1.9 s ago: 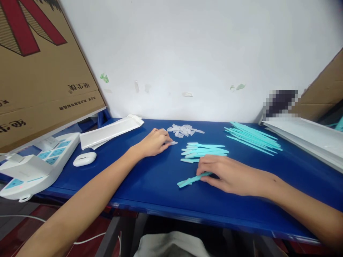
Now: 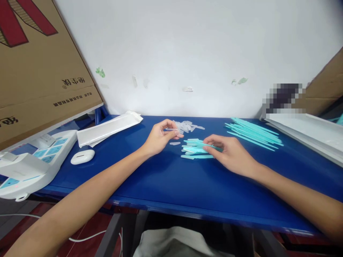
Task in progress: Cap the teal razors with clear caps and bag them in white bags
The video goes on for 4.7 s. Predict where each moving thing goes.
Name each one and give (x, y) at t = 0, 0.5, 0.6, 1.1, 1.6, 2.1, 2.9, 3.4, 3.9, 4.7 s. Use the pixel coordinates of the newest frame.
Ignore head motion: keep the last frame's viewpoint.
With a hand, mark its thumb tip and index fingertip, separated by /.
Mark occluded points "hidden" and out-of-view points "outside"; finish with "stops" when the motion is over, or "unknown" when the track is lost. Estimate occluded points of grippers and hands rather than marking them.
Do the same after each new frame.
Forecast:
clear razor cap: hidden hidden hidden hidden hidden (177, 128) (187, 139) hidden hidden hidden
clear razor cap: hidden hidden hidden hidden hidden hidden hidden hidden (175, 124) (188, 133)
left hand: (182, 132)/(174, 131) (183, 133)/(176, 132) (184, 133)/(176, 132) (186, 134)/(177, 133) (186, 137)/(178, 137) (182, 131)/(182, 130) (188, 141)/(187, 139) (176, 144)/(177, 142) (175, 126)/(177, 122) (192, 139)/(188, 139)

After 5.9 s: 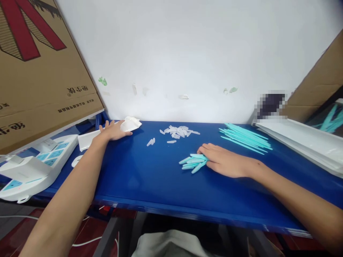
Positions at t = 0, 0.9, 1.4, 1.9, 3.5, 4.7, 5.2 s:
white paper bag: (110, 133) (169, 160) (172, 163) (172, 163) (172, 163) (172, 161) (170, 160)
bunch of capped teal razors: (199, 161) (227, 130) (228, 136) (224, 144) hidden (220, 156) (208, 151)
left hand: (133, 133)/(124, 121) (180, 173)/(186, 148) (222, 122)/(224, 96) unknown
right hand: (206, 162)/(202, 162) (215, 131)/(216, 129) (210, 135)/(218, 140) (212, 136)/(213, 139) (211, 134)/(213, 137) (213, 154)/(219, 158) (214, 150)/(212, 150)

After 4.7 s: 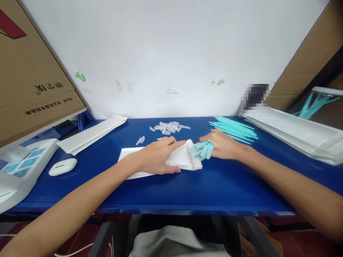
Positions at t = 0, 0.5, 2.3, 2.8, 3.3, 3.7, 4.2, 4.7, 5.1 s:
white paper bag: (160, 160) (157, 159) (302, 125) (293, 126) (283, 127) stops
bunch of capped teal razors: (209, 149) (198, 145) hidden hidden hidden hidden hidden hidden hidden
small bunch of teal razors: hidden hidden hidden hidden hidden hidden (224, 129) (191, 155) (199, 154)
left hand: (181, 172)/(187, 143) (183, 165)/(188, 141) (136, 113)/(134, 108) (121, 123)/(115, 120) (119, 129)/(113, 122) (123, 120)/(121, 130) (148, 130)/(152, 127) (167, 145)/(172, 141) (185, 172)/(195, 156)
right hand: (203, 148)/(208, 152) (203, 144)/(201, 144) (325, 129)/(319, 123) unknown

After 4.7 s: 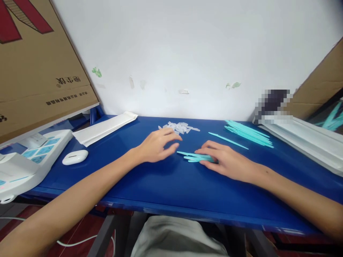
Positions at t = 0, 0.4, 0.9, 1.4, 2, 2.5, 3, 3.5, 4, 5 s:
small bunch of teal razors: (201, 157) (210, 157) (208, 161) (204, 161) stops
handful of teal razors: hidden hidden hidden hidden hidden (236, 133) (214, 141) stops
left hand: (178, 145)/(182, 142) (195, 174)/(205, 159) (189, 169)/(203, 164) (187, 168)/(196, 157) (187, 163)/(194, 148) (185, 158)/(191, 145) stops
right hand: (204, 158)/(196, 153) (230, 138)/(230, 139) (210, 152)/(203, 153) (212, 156)/(204, 147) (210, 144)/(204, 136) (224, 138)/(221, 132) (217, 147)/(207, 135) (233, 151)/(219, 141) (234, 148)/(231, 147) (222, 143)/(216, 139)

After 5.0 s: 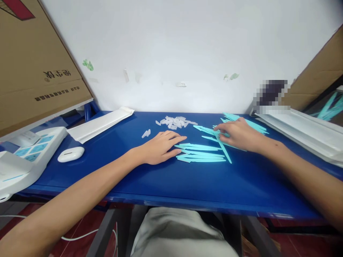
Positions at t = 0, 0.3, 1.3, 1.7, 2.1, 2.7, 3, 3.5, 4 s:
handful of teal razors: (213, 135) (213, 135) (201, 144) stops
clear razor cap: hidden hidden hidden hidden hidden hidden (147, 132) (155, 133) (164, 129)
left hand: (182, 151)/(188, 139) (182, 151)/(189, 139) (182, 150)/(187, 136) (183, 150)/(186, 134) (183, 154)/(188, 137) (160, 133)/(159, 130) (151, 136)/(138, 137) (155, 135)/(151, 139) (164, 131)/(163, 133)
right hand: (220, 135)/(214, 133) (218, 138)/(214, 128) (205, 144)/(194, 141) (204, 144)/(194, 141) (204, 149)/(196, 144) (205, 146)/(201, 143) (206, 145)/(202, 142) (205, 143)/(197, 142) (217, 127)/(215, 132)

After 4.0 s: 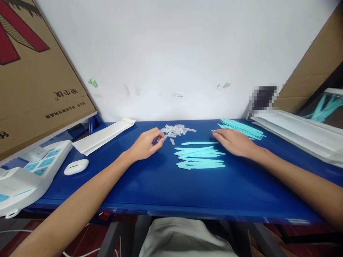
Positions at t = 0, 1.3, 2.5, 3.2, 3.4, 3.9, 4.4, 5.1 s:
teal razor: hidden hidden (193, 144) (193, 144) (193, 144) (194, 146) (197, 137) (194, 137)
clear razor cap: (163, 138) (175, 129) (183, 138) stops
clear razor cap: (173, 141) (173, 141) hidden (174, 133) (173, 137) (171, 133) (171, 128) (177, 133)
left hand: (164, 140)/(163, 142) (179, 129)/(177, 129) (180, 140)/(181, 141) (168, 139)/(174, 140) (169, 142)/(173, 143) (170, 139)/(174, 136) (170, 132)/(174, 130) (175, 137)/(176, 136)
right hand: (214, 133)/(213, 138) (198, 140)/(199, 141) (195, 141)/(199, 144) (199, 139)/(199, 141) (201, 138)/(200, 140) (203, 151)/(201, 153) (204, 140)/(202, 140) (203, 138)/(198, 139)

